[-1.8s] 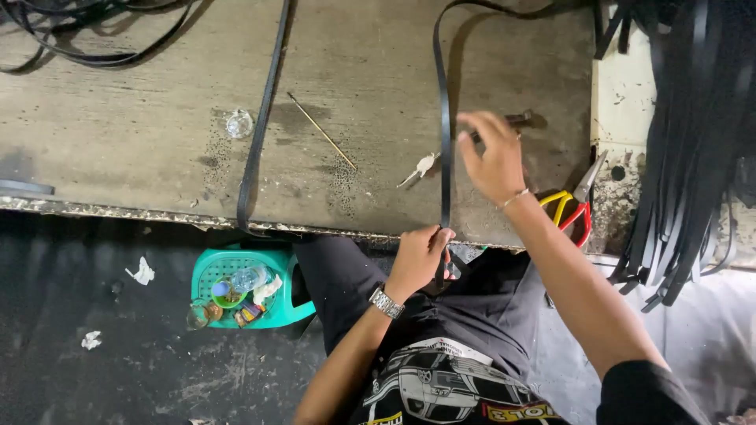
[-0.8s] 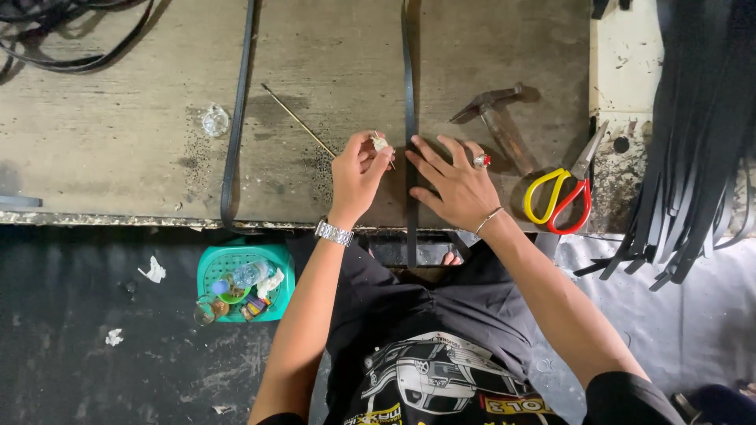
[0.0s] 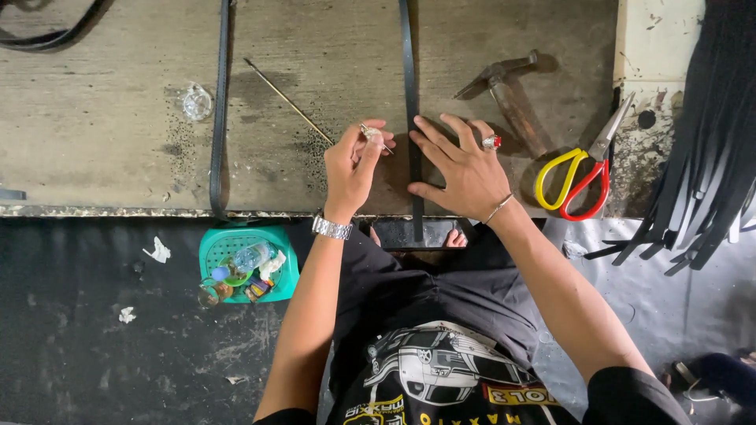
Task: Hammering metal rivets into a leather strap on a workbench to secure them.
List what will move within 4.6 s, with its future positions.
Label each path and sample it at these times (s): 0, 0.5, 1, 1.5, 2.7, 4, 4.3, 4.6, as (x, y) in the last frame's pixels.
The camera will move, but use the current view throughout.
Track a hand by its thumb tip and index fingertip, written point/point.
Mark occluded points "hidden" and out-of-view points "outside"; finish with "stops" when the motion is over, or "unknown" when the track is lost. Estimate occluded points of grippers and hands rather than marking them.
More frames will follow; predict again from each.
small metal punch with white wrapping: (373, 137) (370, 140) (378, 148) (379, 141) (398, 133) (403, 133) (404, 134) (412, 144)
left hand: (376, 136)/(382, 126) (363, 137)/(373, 129) (373, 143)/(389, 141) (395, 143)/(381, 130) (397, 134)/(400, 121) (403, 136)/(403, 124) (407, 137)/(405, 126) (419, 149)/(415, 137)

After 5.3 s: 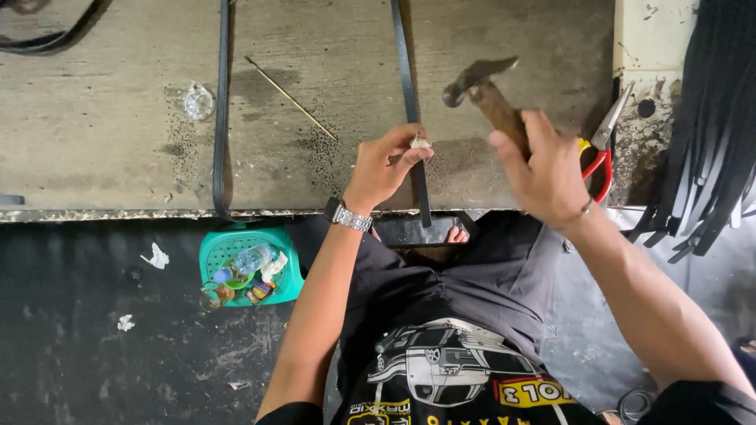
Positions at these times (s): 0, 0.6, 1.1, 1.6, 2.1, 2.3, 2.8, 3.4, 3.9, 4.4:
wooden-handled hammer: (499, 113) (462, 145) (526, 89) (526, 89) (526, 89) (526, 89) (526, 89) (526, 89) (523, 89) (467, 139)
small metal punch with white wrapping: (421, 144) (421, 147) (419, 143) (391, 121) (398, 123) (399, 123) (403, 126) (403, 126) (414, 136) (415, 139)
left hand: (428, 145)/(425, 133) (426, 151)/(427, 135) (429, 148)/(426, 136) (390, 122)/(391, 109) (401, 123)/(401, 111) (400, 126)/(402, 114) (408, 129)/(407, 115) (405, 127)/(405, 112) (420, 141)/(418, 125) (419, 143)/(417, 123)
right hand: (497, 135)/(515, 126) (466, 171)/(488, 161) (466, 135)/(470, 105) (413, 175)/(416, 139) (412, 175)/(417, 140) (412, 175)/(418, 140) (411, 176)/(420, 141) (411, 176)/(419, 139) (508, 119)/(542, 84) (462, 163)/(484, 152)

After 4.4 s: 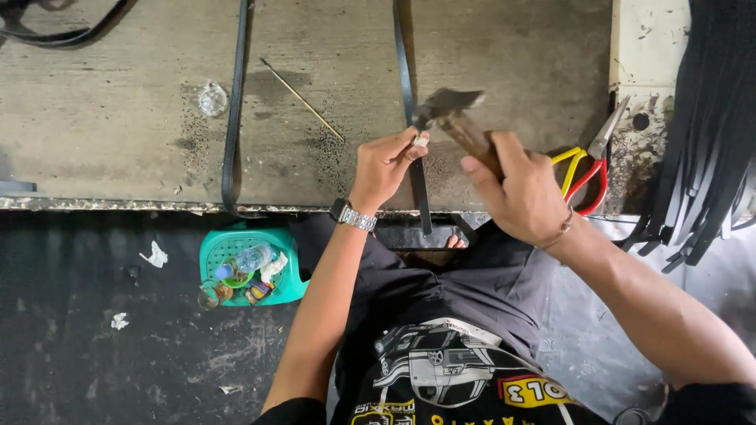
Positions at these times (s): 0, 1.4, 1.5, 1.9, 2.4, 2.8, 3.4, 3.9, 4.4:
wooden-handled hammer: (470, 138) (529, 90) (529, 90) (529, 90) (529, 90) (529, 90) (465, 144) (475, 124) (531, 91)
small metal punch with white wrapping: (421, 142) (391, 123) (395, 124) (401, 126) (406, 126) (415, 137) stops
left hand: (424, 146)/(423, 127) (386, 122)/(390, 110) (394, 124)/(395, 112) (401, 126)/(404, 113) (404, 128)/(408, 114) (419, 143)/(419, 127) (421, 150)/(421, 136) (423, 146)/(422, 134) (422, 144)/(420, 127)
right hand: (465, 163)/(486, 154) (417, 179)/(416, 140) (418, 181)/(417, 141) (417, 180)/(416, 140) (415, 179)/(419, 143) (483, 126)/(504, 100) (469, 168)/(489, 164) (481, 150)/(503, 158) (440, 156)/(432, 114)

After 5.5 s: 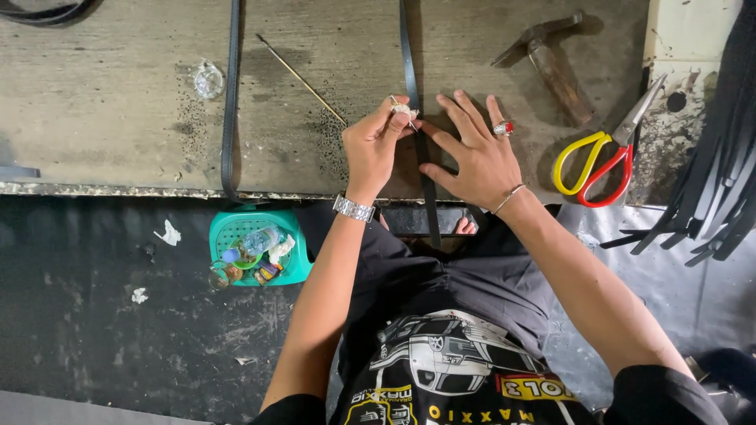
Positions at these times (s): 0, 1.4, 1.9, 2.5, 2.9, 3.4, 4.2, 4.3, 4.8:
wooden-handled hammer: (554, 71) (470, 118) (546, 65) (559, 71) (559, 71) (559, 71) (482, 106) (457, 123) (496, 93)
small metal punch with white wrapping: (404, 111) (424, 122) (423, 123) (388, 105) (394, 105) (403, 108) (418, 117) stops
left hand: (402, 113)/(404, 98) (427, 131)/(423, 114) (427, 129)/(425, 112) (386, 104)/(390, 93) (395, 107)/(394, 91) (403, 111)/(401, 94) (424, 128)/(416, 105) (425, 129)/(415, 105) (424, 126)/(421, 108)
right hand: (419, 165)/(422, 126) (477, 147)/(497, 139) (536, 88)/(562, 69) (422, 159)/(421, 121) (421, 163)/(420, 125) (420, 162)/(421, 125) (475, 135)/(498, 120) (459, 148)/(476, 126) (492, 118)/(509, 91)

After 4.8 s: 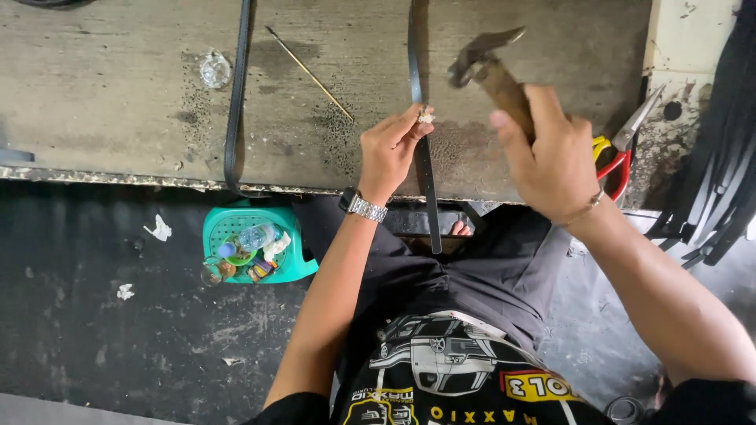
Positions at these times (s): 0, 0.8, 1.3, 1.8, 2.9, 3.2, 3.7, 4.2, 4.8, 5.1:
wooden-handled hammer: (504, 92) (561, 76) (561, 76) (561, 76) (466, 114) (548, 67) (557, 73) stops
small metal punch with white wrapping: (425, 116) (392, 99) (405, 103) (417, 108) (424, 119) (421, 117) (382, 98) (398, 103) stops
left hand: (431, 124)/(429, 106) (387, 98)/(392, 86) (405, 104)/(404, 89) (418, 114)/(416, 94) (426, 126)/(428, 109) (427, 120)/(424, 99) (375, 98)/(384, 86) (398, 105)/(399, 91) stops
right hand: (500, 116)/(517, 91) (420, 164)/(424, 121) (419, 169)/(423, 122) (426, 159)/(434, 119) (469, 135)/(491, 133) (543, 90)/(567, 66) (420, 150)/(423, 109) (417, 162)/(418, 120) stops

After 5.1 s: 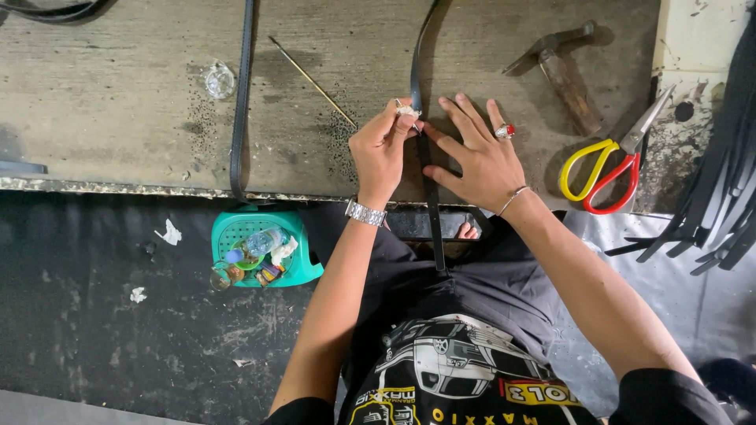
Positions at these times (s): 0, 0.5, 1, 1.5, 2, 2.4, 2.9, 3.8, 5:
wooden-handled hammer: (565, 78) (565, 78) (558, 73) (507, 97) (470, 125) (538, 71) (540, 77) (540, 77) (479, 114)
small metal punch with white wrapping: (408, 112) (410, 112) (422, 119) (425, 121) (424, 124) (423, 120) (379, 112) (405, 115) (423, 124)
left hand: (407, 114)/(405, 98) (412, 115)/(410, 99) (425, 126)/(422, 104) (430, 129)/(429, 110) (426, 129)/(425, 109) (430, 126)/(428, 106) (371, 113)/(378, 96) (407, 116)/(404, 100) (428, 132)/(425, 115)
right hand: (423, 167)/(424, 128) (423, 167)/(424, 128) (542, 93)/(580, 82) (492, 115)/(522, 126) (465, 147)/(498, 146) (535, 92)/(556, 66) (421, 157)/(423, 122) (423, 174)/(425, 137) (480, 148)/(510, 134)

